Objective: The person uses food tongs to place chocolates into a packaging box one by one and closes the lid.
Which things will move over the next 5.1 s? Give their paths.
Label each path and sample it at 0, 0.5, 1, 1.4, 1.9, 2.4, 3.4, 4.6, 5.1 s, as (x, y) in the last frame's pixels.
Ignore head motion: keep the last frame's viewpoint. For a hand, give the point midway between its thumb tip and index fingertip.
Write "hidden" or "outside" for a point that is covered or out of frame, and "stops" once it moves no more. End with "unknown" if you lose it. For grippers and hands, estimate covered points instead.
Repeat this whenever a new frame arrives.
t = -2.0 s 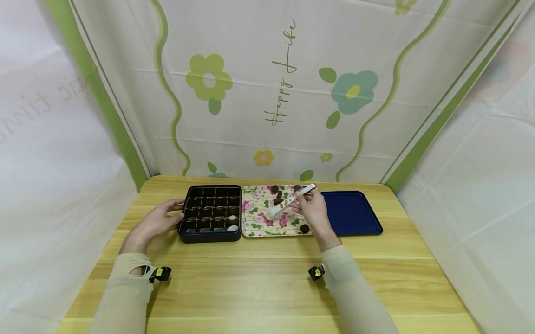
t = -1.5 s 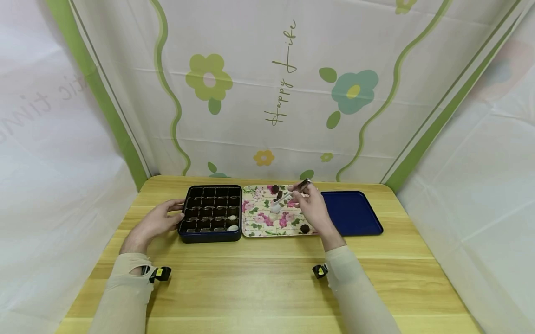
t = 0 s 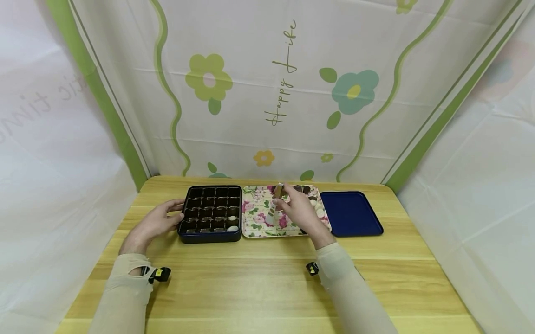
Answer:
small metal food tongs with white tips: (278, 199) (275, 201) (272, 199) (267, 202) (266, 201) (262, 199) (258, 187) (238, 188) (236, 188)
white chocolate: (276, 214) (272, 215) (267, 216) (263, 219) (259, 217) (260, 218) (253, 201) (231, 202) (230, 203)
right hand: (273, 198) (271, 201) (268, 198) (265, 200) (263, 198) (259, 195) (255, 183) (235, 182) (236, 179)

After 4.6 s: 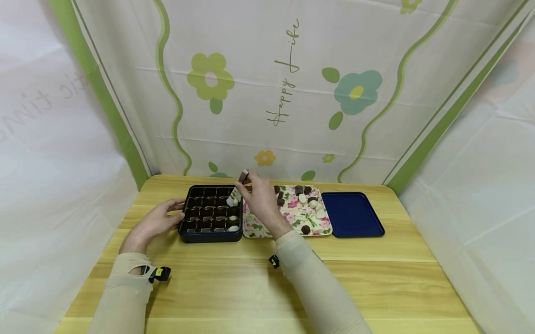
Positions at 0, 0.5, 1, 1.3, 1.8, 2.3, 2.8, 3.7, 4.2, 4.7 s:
small metal food tongs with white tips: (239, 187) (238, 188) (237, 189) (235, 188) (234, 187) (234, 186) (249, 181) (293, 180) (303, 182) (303, 184)
right hand: (237, 182) (237, 179) (237, 178) (234, 177) (231, 177) (233, 175) (249, 171) (294, 173) (304, 178) (303, 179)

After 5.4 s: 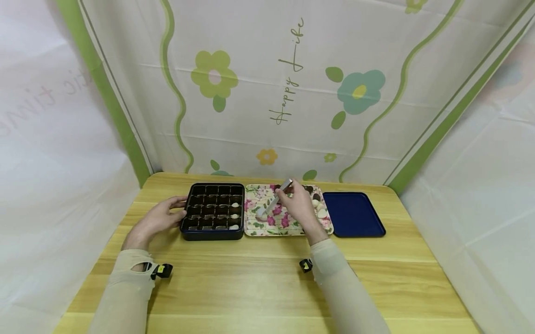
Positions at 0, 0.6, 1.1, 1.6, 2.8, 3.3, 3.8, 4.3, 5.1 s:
small metal food tongs with white tips: (276, 199) (290, 194) (293, 192) (283, 196) (245, 173) (241, 177) (239, 177) (241, 175) (283, 174)
white chocolate: (262, 216) (274, 213) (278, 211) (278, 213) (237, 188) (235, 192) stops
right hand: (277, 192) (293, 188) (296, 187) (282, 192) (244, 169) (239, 170) (238, 166) (240, 165) (281, 171)

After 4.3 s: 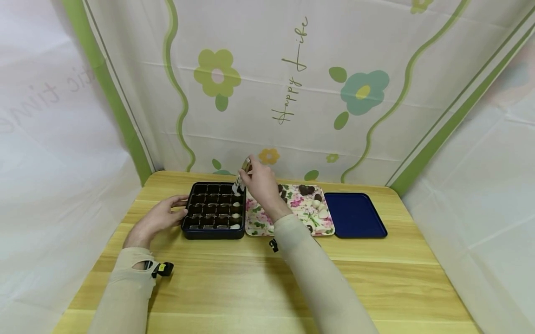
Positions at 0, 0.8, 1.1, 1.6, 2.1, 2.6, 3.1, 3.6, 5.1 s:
small metal food tongs with white tips: (242, 174) (285, 174) (292, 180) (291, 187) (286, 191) (289, 199) (277, 197) (271, 199) (222, 205)
round dark chocolate: hidden (282, 201) (282, 201) (281, 201) (270, 208) (268, 214) (268, 216) (269, 216) (219, 224)
right hand: (242, 165) (283, 171) (290, 174) (290, 183) (288, 185) (295, 188) (276, 191) (267, 195) (219, 199)

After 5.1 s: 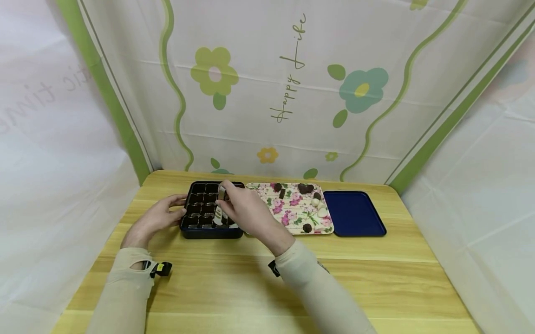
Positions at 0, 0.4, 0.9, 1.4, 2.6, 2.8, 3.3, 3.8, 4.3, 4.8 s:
small metal food tongs with white tips: (220, 205) (219, 208) (218, 208) (232, 199) (310, 207) (310, 209) (307, 206) (290, 202) (281, 194) (267, 185)
round dark chocolate: (307, 227) (307, 227) (307, 227) (307, 227) (307, 227) (309, 228) (305, 226) (287, 218) (276, 208) (259, 199)
right hand: (217, 198) (215, 202) (215, 202) (229, 194) (309, 192) (309, 198) (306, 201) (289, 194) (280, 189) (265, 183)

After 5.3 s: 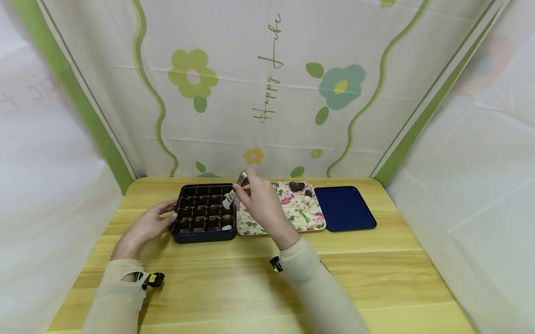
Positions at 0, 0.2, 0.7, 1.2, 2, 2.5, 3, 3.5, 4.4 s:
small metal food tongs with white tips: (235, 189) (227, 192) (217, 199) (215, 198) (246, 183) (276, 175) (279, 180) (282, 179) (276, 179)
round dark chocolate: (227, 206) (219, 210) (212, 216) stops
right hand: (234, 185) (225, 187) (214, 193) (212, 193) (245, 178) (275, 170) (281, 171) (283, 174) (277, 175)

